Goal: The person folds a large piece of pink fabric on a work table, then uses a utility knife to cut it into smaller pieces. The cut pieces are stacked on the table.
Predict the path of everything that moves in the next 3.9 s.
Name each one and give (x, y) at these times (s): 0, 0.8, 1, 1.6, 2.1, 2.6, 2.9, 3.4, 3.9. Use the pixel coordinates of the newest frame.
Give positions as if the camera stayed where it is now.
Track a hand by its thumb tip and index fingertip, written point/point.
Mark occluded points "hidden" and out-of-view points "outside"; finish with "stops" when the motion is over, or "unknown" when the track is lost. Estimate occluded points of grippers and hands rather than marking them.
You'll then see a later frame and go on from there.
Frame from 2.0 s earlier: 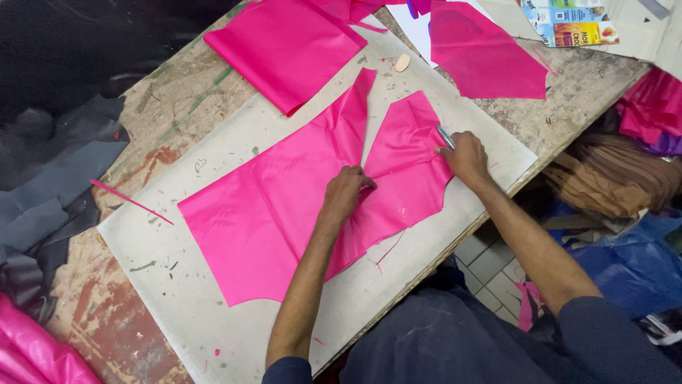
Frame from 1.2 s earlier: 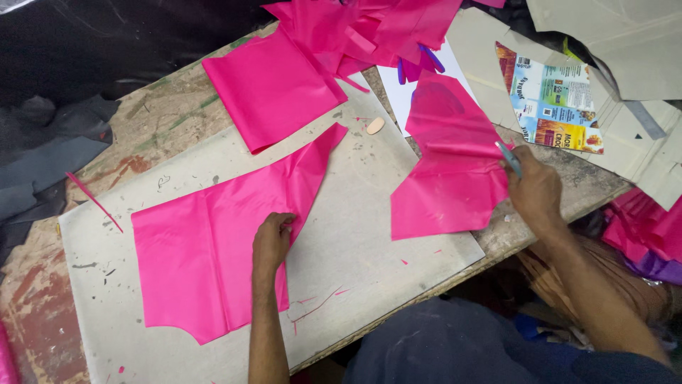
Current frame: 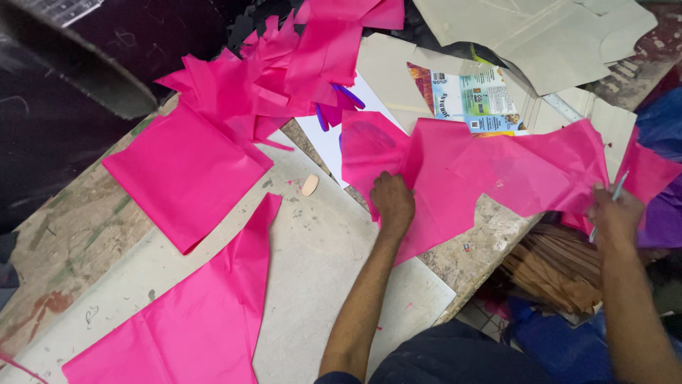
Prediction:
teal utility knife: (618, 190) (550, 287) (524, 288) (462, 261) (390, 275) (401, 286) stops
large pink fabric piece: (186, 325) (186, 325) (186, 325) (186, 325) (186, 325) (214, 312) (239, 292) (256, 280) (234, 299)
creased pink pattern piece: (538, 171) (499, 229) (480, 226) (419, 183) (400, 186) stops
cut pink fabric panel: (439, 187) (436, 119) (438, 116) (406, 113) stops
left hand: (412, 191)/(400, 185) (419, 76)/(428, 62) (414, 119)/(425, 98) (374, 190)/(373, 167) (227, 354)/(213, 346) outside (167, 368)/(152, 379) (175, 304)/(149, 306) (281, 317)/(262, 306)
right hand: (593, 178)/(595, 191) (530, 286)/(533, 294) (505, 286)/(503, 291) (444, 259)/(442, 254) (391, 269)/(383, 240) (244, 234)/(221, 195) (294, 222)/(286, 197) (377, 270)/(383, 245) (376, 273)/(366, 245)

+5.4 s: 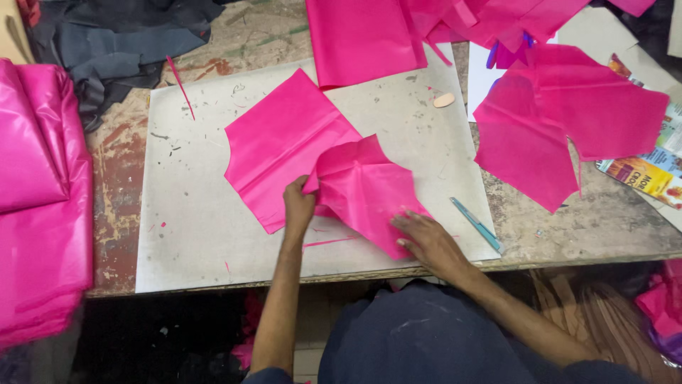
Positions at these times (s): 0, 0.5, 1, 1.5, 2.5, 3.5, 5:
creased pink pattern piece: (368, 194) (348, 186) (344, 182) (337, 184) stops
left hand: (310, 193)/(316, 175) (291, 182)/(290, 174) (282, 181)/(277, 182) (276, 199)/(271, 197) (278, 200)/(272, 201) (274, 196)/(270, 200) (272, 193)/(268, 196)
right hand: (400, 242)/(393, 220) (395, 233)/(410, 217) (416, 219)/(424, 217) (414, 209)/(408, 202) stops

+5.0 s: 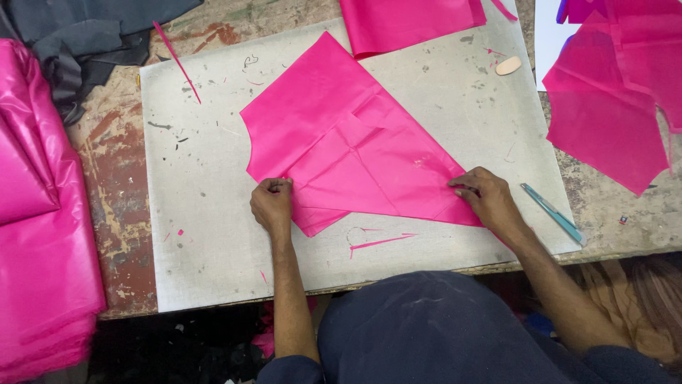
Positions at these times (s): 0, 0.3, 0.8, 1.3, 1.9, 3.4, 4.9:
teal utility knife: (552, 213) (552, 213) (552, 213) hidden hidden (541, 202) (559, 148)
left hand: (290, 180)/(285, 185) (290, 181)/(282, 183) (287, 176)/(295, 165) (382, 175)/(377, 152) (387, 192)/(349, 124) (392, 195)/(399, 155) (393, 208)/(401, 164)
right hand: (456, 194)/(451, 186) (456, 194)/(450, 186) (449, 184)/(402, 171) (437, 178)/(391, 175) (420, 174)/(375, 169) (515, 192)/(518, 182) (520, 160)/(507, 156)

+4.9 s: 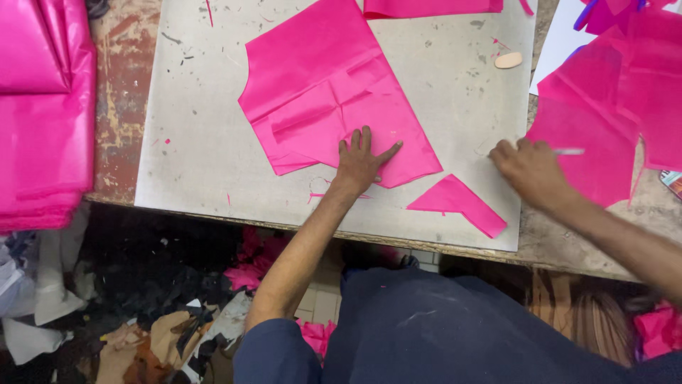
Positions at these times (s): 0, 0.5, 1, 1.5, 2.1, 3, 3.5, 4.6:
teal utility knife: (538, 153) (458, 143) (418, 116) (416, 118) (414, 118) (414, 113) (414, 117) (423, 161)
left hand: (381, 182)/(399, 140) (383, 181)/(396, 128) (391, 192)/(405, 136) (423, 165)/(402, 106) (424, 173)/(398, 110) (429, 165)/(395, 103) (429, 168)/(397, 103) (422, 157)/(395, 94)
right hand: (513, 166)/(502, 159) (457, 149)/(459, 137) (412, 114)/(414, 105) (414, 120)/(415, 109) (410, 117)/(411, 106) (410, 115)/(410, 102) (409, 117)/(411, 106) (421, 164)/(421, 155)

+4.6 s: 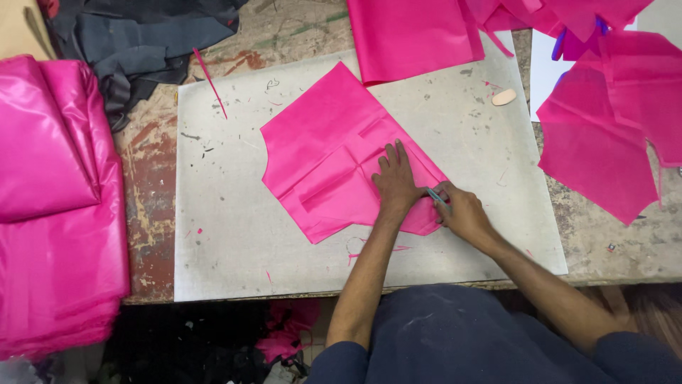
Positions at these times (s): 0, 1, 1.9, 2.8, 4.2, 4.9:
teal utility knife: (438, 198) (397, 154) (401, 168) (460, 155) (328, 166) (332, 169)
left hand: (434, 193)/(395, 142) (389, 183)/(362, 145) (387, 194)/(359, 149) (381, 177)/(351, 133) (361, 202)/(341, 193) (355, 210)/(313, 192)
right hand: (437, 201)/(434, 193) (396, 157)/(394, 148) (388, 167)/(379, 154) (438, 159)/(433, 151) (319, 182)/(310, 181) (324, 187)/(313, 184)

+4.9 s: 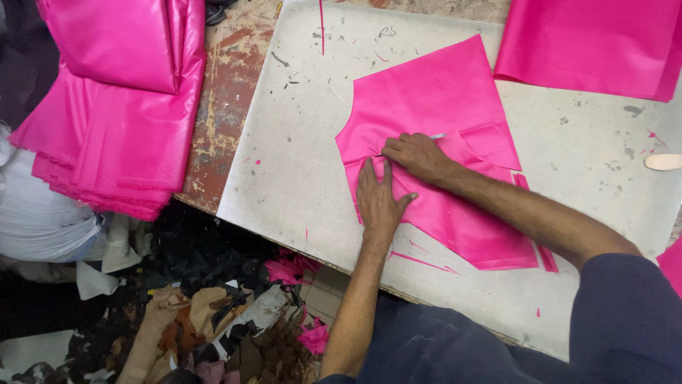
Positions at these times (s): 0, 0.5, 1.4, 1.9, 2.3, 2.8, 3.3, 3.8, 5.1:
teal utility knife: (412, 145) (510, 115) (410, 188) (400, 183) (402, 186) (467, 232) (402, 186) (409, 179) (578, 272)
left hand: (417, 197)/(383, 160) (414, 192)/(382, 158) (393, 149)/(392, 145) (397, 150)/(391, 146) (399, 150)/(385, 139) (397, 149)/(385, 142) (408, 148)/(410, 145) (423, 155)/(425, 153) (406, 139)/(404, 135)
right hand: (395, 159)/(386, 152) (490, 127)/(477, 122) (408, 195)/(399, 181) (399, 189)/(385, 178) (400, 192)/(388, 181) (470, 242)/(457, 226) (399, 190)/(400, 171) (405, 185)/(405, 167) (494, 243)/(514, 227)

